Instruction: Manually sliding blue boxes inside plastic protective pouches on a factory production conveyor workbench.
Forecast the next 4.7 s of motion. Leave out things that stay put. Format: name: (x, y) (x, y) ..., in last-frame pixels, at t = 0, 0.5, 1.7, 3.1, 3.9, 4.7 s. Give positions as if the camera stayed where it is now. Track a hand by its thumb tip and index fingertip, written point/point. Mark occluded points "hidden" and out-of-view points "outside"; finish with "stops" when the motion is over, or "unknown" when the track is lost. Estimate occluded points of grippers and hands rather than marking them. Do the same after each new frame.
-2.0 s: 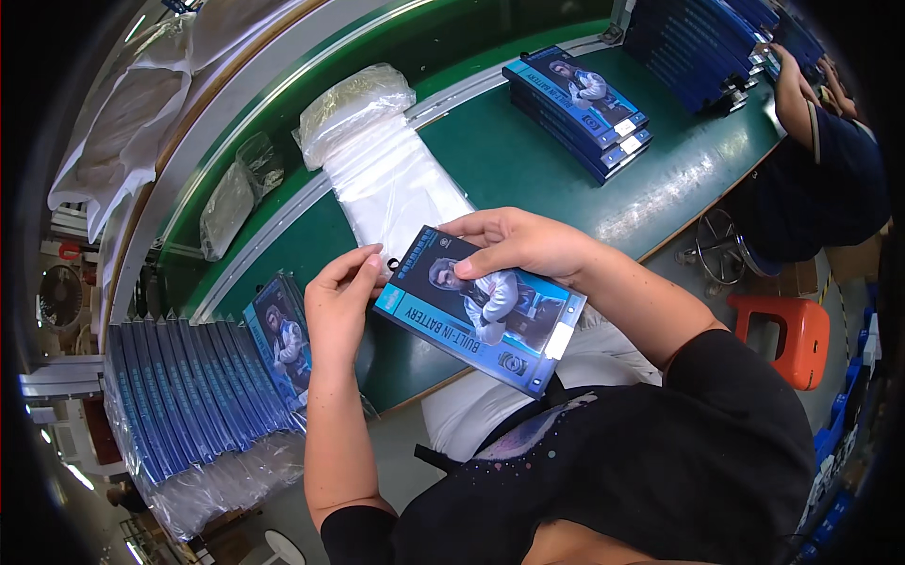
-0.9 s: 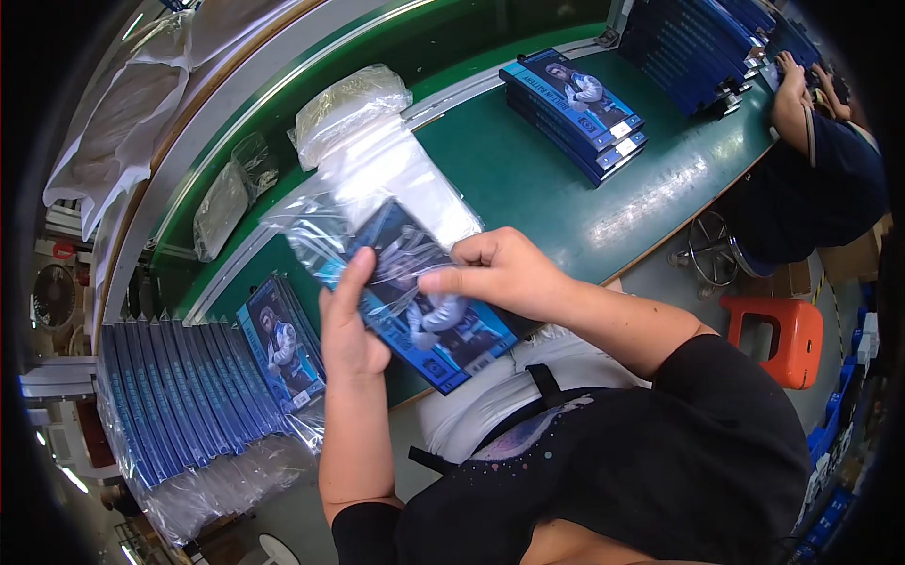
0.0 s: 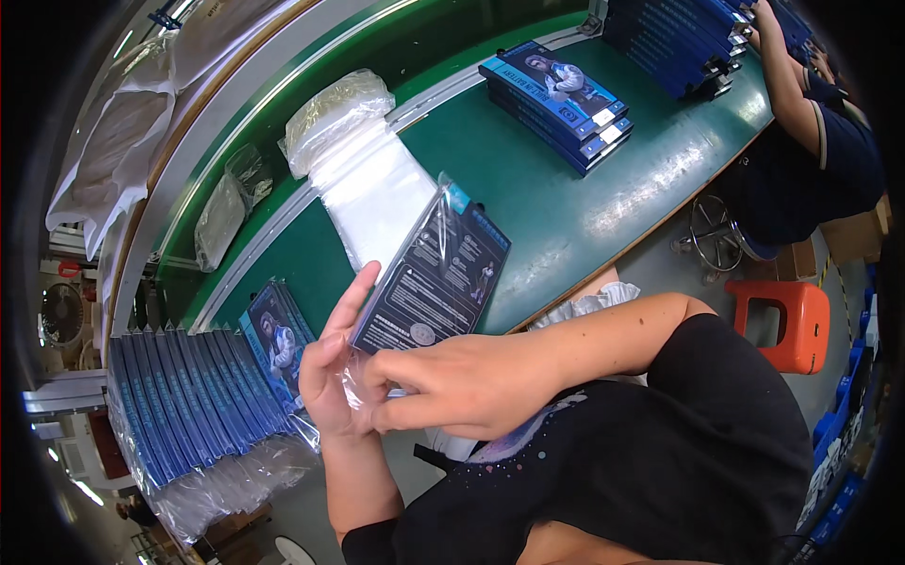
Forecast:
blue battery box: (431, 280) (273, 331) (269, 352) (269, 352) (269, 352) hidden
blue battery box: (554, 86) (554, 86) (523, 161) (451, 294) (372, 302) (315, 300)
clear plastic pouch: (424, 290) (280, 336) (273, 363) (273, 363) (273, 363) hidden
clear plastic pouch: (375, 198) (375, 198) (389, 206) (374, 200) (343, 281) (320, 312)
left hand: (325, 328)/(383, 275) (310, 395)/(263, 335) (375, 283)/(382, 261) (357, 280)/(359, 261) (321, 278)/(339, 258) (312, 366)/(281, 311)
right hand: (433, 420)/(385, 427) (441, 270)/(427, 258) (517, 119)/(465, 161) (442, 278)/(425, 210) (443, 349)/(400, 252) (409, 356)/(355, 299)

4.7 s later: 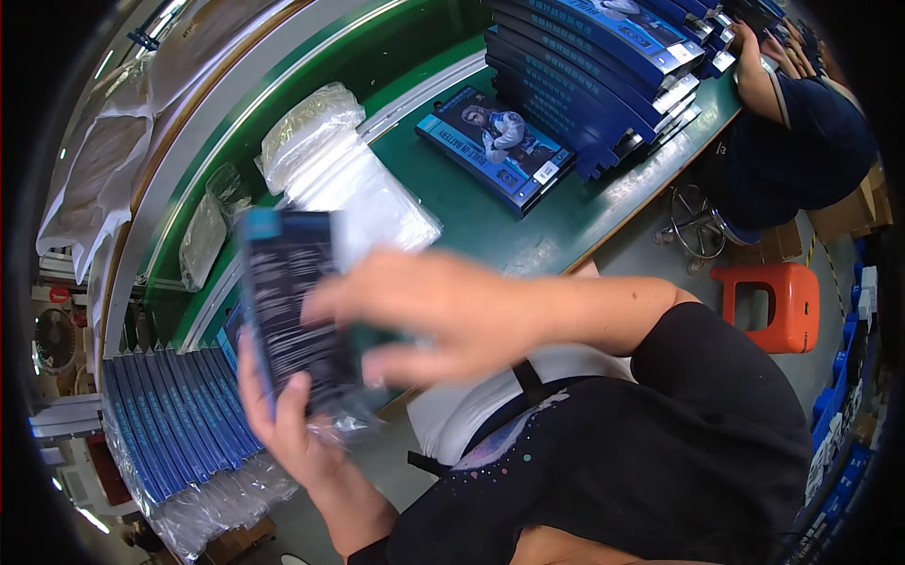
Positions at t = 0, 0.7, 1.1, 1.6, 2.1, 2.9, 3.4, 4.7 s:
blue battery box: (297, 311) (243, 360) (243, 360) (243, 360) (243, 360) (243, 360) (243, 360) hidden
blue battery box: (495, 143) (480, 148) (477, 198) (422, 316) (437, 302) (376, 312) (417, 218) (238, 344)
blue battery box: (493, 181) (493, 181) (493, 181) (493, 181) (493, 181) (493, 181) (493, 181) (481, 159)
clear plastic pouch: (301, 322) (250, 372) (250, 372) (250, 372) (250, 372) (250, 372) (250, 372) hidden
clear plastic pouch: (368, 195) (354, 219) (357, 222) (349, 211) (345, 214) (328, 291) (401, 236) (244, 357)
left hand: (297, 375)/(265, 323) (355, 284)/(352, 257) (351, 276)/(348, 259) (346, 285)/(344, 269) (334, 289)/(339, 272) (312, 284)/(325, 261) (362, 313)/(416, 275) (272, 359)/(244, 336)
right hand: (387, 360)/(331, 307) (465, 190)/(476, 122) (454, 161)/(435, 204) (413, 282)/(379, 261) (424, 271)/(398, 230) (411, 329)/(398, 281) (457, 217)/(431, 232) (465, 203)/(486, 135)

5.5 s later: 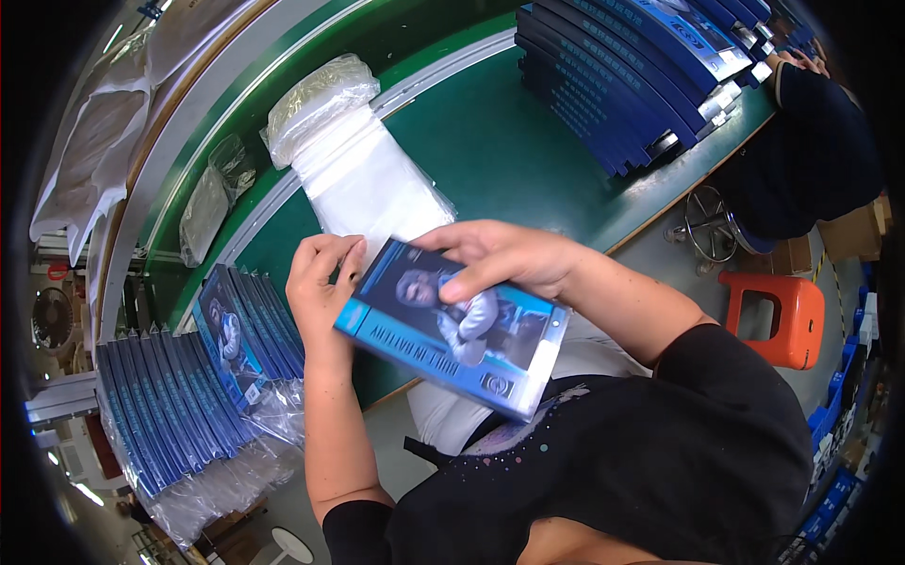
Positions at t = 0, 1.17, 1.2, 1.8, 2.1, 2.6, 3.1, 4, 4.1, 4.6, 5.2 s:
blue battery box: (452, 328) (433, 269) (432, 266) (339, 216) (545, 236) (307, 277) (221, 319) (226, 356) stops
blue battery box: hidden hidden hidden hidden hidden hidden hidden (529, 159) (525, 172) (451, 297) (458, 251)
clear plastic pouch: (371, 191) (375, 208) (374, 208) (334, 207) (494, 241) (309, 290) (228, 330) (232, 367) stops
left hand: (359, 251)/(356, 241) (356, 285)/(349, 249) (354, 285)/(340, 249) (339, 267)/(360, 234) (383, 300)/(432, 262) (295, 370)/(251, 302) (275, 365)/(222, 325) (367, 257)/(370, 227) (361, 260)/(368, 235) (364, 243)/(364, 230) (343, 252)/(342, 239)
right hand: (441, 284)/(404, 254) (426, 244)/(438, 229) (427, 245)/(442, 232) (425, 295)/(380, 172) (500, 213)/(467, 217) (436, 270)/(410, 250) unknown

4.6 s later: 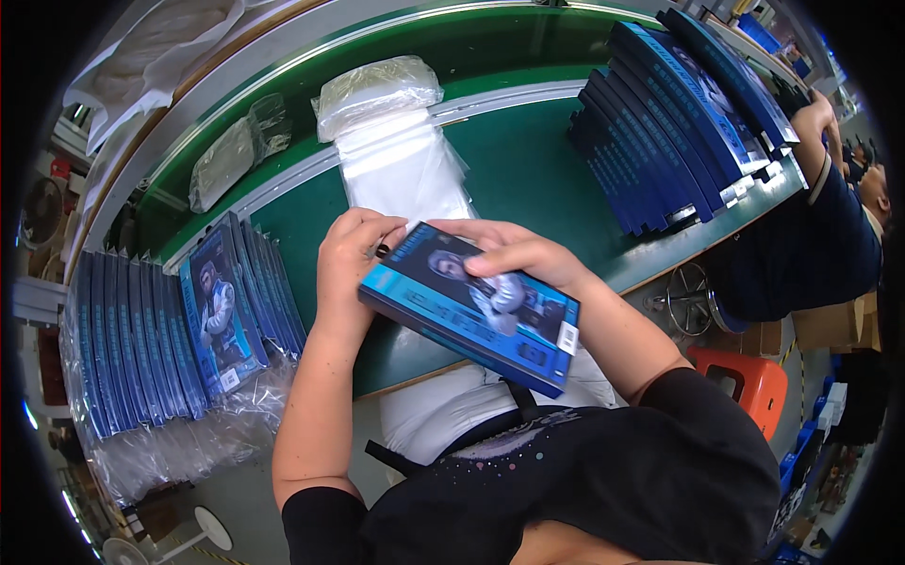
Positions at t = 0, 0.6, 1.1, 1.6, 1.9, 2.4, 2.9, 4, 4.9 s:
blue battery box: (471, 307) (481, 269) (444, 301) (470, 285) (458, 285) (427, 293) (457, 158) (366, 275) (216, 310)
blue battery box: (730, 78) (730, 78) (730, 78) (730, 78) (730, 78) (730, 78) (730, 78) (730, 78) (723, 50)
clear plastic pouch: (407, 184) (403, 197) (403, 178) (400, 184) (406, 195) (376, 233) (465, 182) (361, 288) (220, 325)
left hand: (393, 237)/(396, 225) (368, 241)/(370, 229) (383, 239)/(385, 224) (368, 242)/(373, 233) (368, 244)/(376, 227) (369, 246)/(373, 226) (461, 294)/(494, 263) (334, 375)/(305, 291) (380, 270)/(391, 249)
right hand: (478, 268)/(432, 239) (478, 238)/(464, 206) (449, 257)/(415, 236) (464, 248)/(445, 212) (457, 249)/(456, 205) (440, 274)/(475, 288) (516, 247)/(521, 163) (480, 170)/(477, 168) (716, 83)/(724, 11)

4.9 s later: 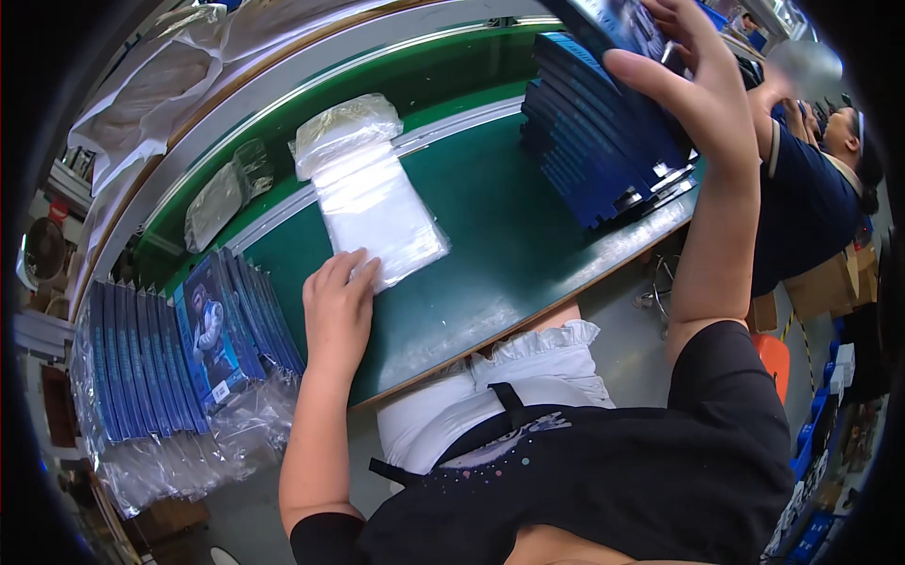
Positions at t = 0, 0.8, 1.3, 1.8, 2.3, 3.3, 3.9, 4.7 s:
blue battery box: (629, 35) (434, 311) (446, 307) (413, 313) (410, 179) (211, 310) (206, 329) (206, 329)
blue battery box: hidden (654, 63) (654, 63) (654, 63) (654, 63) (651, 58) (502, 202) (420, 321)
clear plastic pouch: (382, 219) (379, 211) (380, 217) (378, 278) (408, 203) (216, 322) (209, 342) (209, 342)
left hand: (363, 289)/(370, 269) (364, 272)/(365, 256) (355, 282)/(358, 269) (349, 278)/(354, 260) (385, 294)/(443, 284) (246, 330)/(219, 296) (366, 272)/(374, 249) (361, 263)/(363, 251)
right hand: (616, 66)/outside (436, 278)/(409, 255) (441, 279)/(429, 234) (416, 303)/(447, 303) (461, 245)/(450, 178) (651, 67)/(676, 34) (534, 171)/(465, 215) (427, 287)/(392, 263)

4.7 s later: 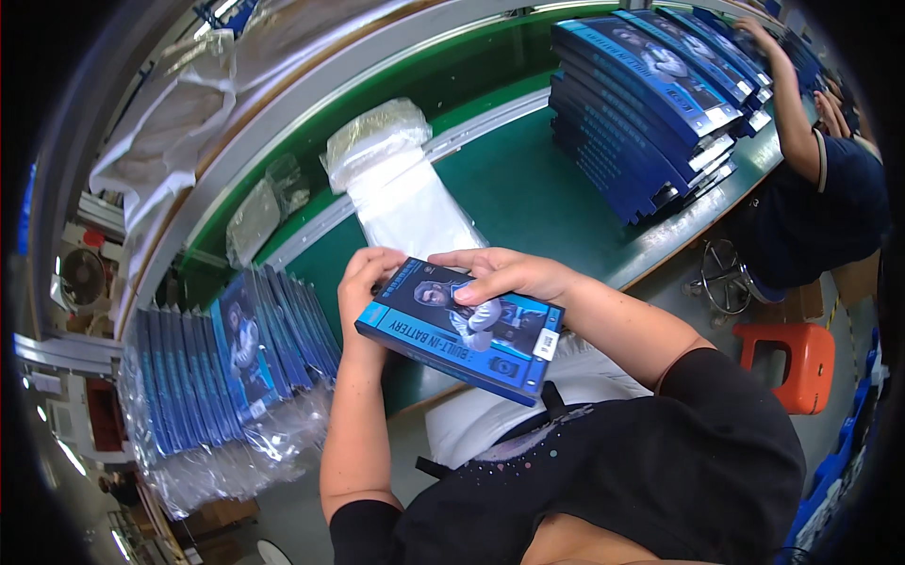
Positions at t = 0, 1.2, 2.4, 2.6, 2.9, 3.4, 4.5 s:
blue battery box: (461, 328) (473, 296) (523, 258) (518, 277) (443, 299) (415, 306) (236, 348)
clear plastic pouch: (413, 219) (411, 222) (521, 267) (506, 288) (438, 311) (411, 319) (242, 360)
left hand: (400, 272)/(401, 260) (383, 282)/(386, 269) (436, 301)/(481, 279) (412, 291)/(476, 297) (411, 366)/(409, 298) (382, 392)/(354, 323) (313, 482)/(276, 458)
right hand: (464, 297)/(431, 271) (469, 268)/(452, 225) (549, 224)/(527, 225) (458, 364)/(427, 348) (489, 267)/(473, 230) (495, 223)/(487, 235) (317, 238)/(318, 265)

